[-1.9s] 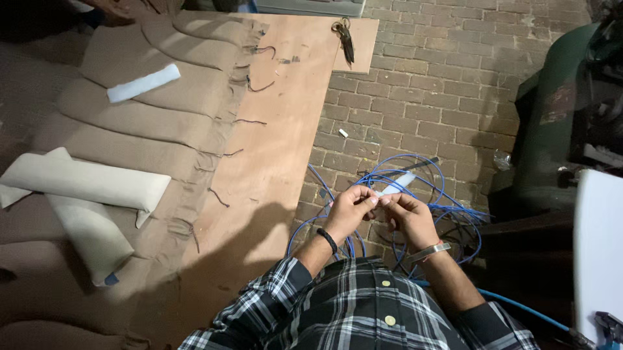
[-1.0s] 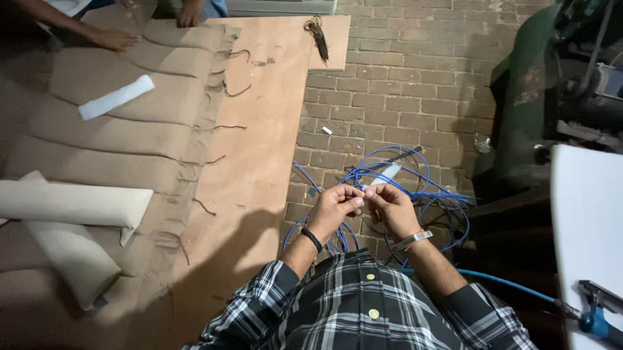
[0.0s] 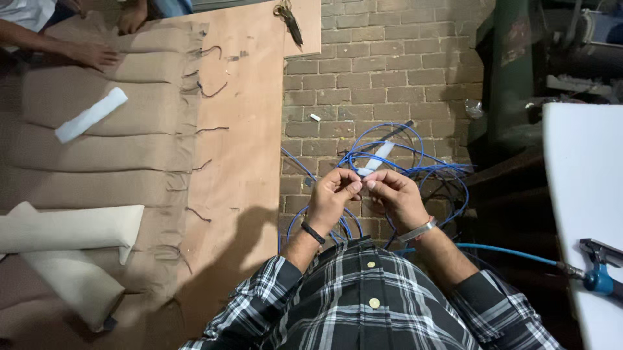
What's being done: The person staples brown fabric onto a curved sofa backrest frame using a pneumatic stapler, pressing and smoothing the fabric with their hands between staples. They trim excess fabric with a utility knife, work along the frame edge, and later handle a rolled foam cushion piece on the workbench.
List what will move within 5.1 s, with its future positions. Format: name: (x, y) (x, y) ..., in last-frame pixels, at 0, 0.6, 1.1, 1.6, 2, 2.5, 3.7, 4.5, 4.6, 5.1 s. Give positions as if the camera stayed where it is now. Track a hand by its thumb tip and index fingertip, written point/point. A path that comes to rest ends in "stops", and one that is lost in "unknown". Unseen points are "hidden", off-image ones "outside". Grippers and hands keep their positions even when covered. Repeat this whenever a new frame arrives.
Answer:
left hand: (358, 184)/(358, 182) (363, 182)/(363, 182) (365, 184)/(365, 186) (363, 190)/(366, 189) (365, 187)/(368, 187) (362, 193)/(363, 194) (360, 192)/(363, 185) (365, 200)/(365, 194) stops

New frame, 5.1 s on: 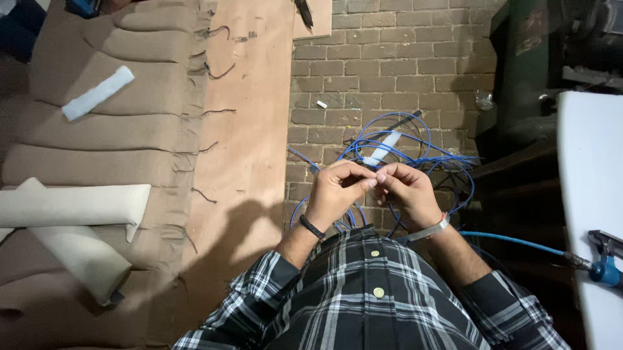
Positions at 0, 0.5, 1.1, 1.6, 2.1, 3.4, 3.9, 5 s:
left hand: (373, 182)/(371, 177) (372, 183)/(375, 174) (367, 182)/(370, 175) (361, 180)/(363, 180) (367, 188)/(371, 179) (353, 199)/(352, 191) (356, 239)/(353, 229) (321, 301)/(316, 295)
right hand: (383, 176)/(379, 178) (383, 177)/(380, 184) (378, 177)/(374, 183) (380, 182)/(377, 186) (380, 180)/(376, 185) (361, 186)/(358, 191) (354, 223)/(350, 228) (321, 281)/(322, 287)

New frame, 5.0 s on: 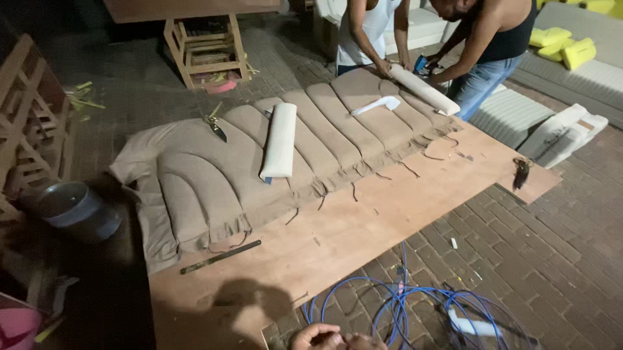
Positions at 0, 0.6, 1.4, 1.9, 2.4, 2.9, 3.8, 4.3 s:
cream rolled foam cushion: (280, 141) (280, 141) (280, 141) (280, 141) (280, 141) (280, 141) (283, 139) (296, 156)
left hand: (337, 337)/(337, 329) outside outside outside (166, 332)/(163, 330) (113, 276)/(122, 254) (117, 231)/(119, 237) (140, 205)/(144, 208)
right hand: (350, 326)/(344, 332) (301, 347)/outside outside outside (224, 319)/(217, 318) (191, 275)/(185, 276) (293, 181)/(298, 187) (301, 201)/(309, 208)

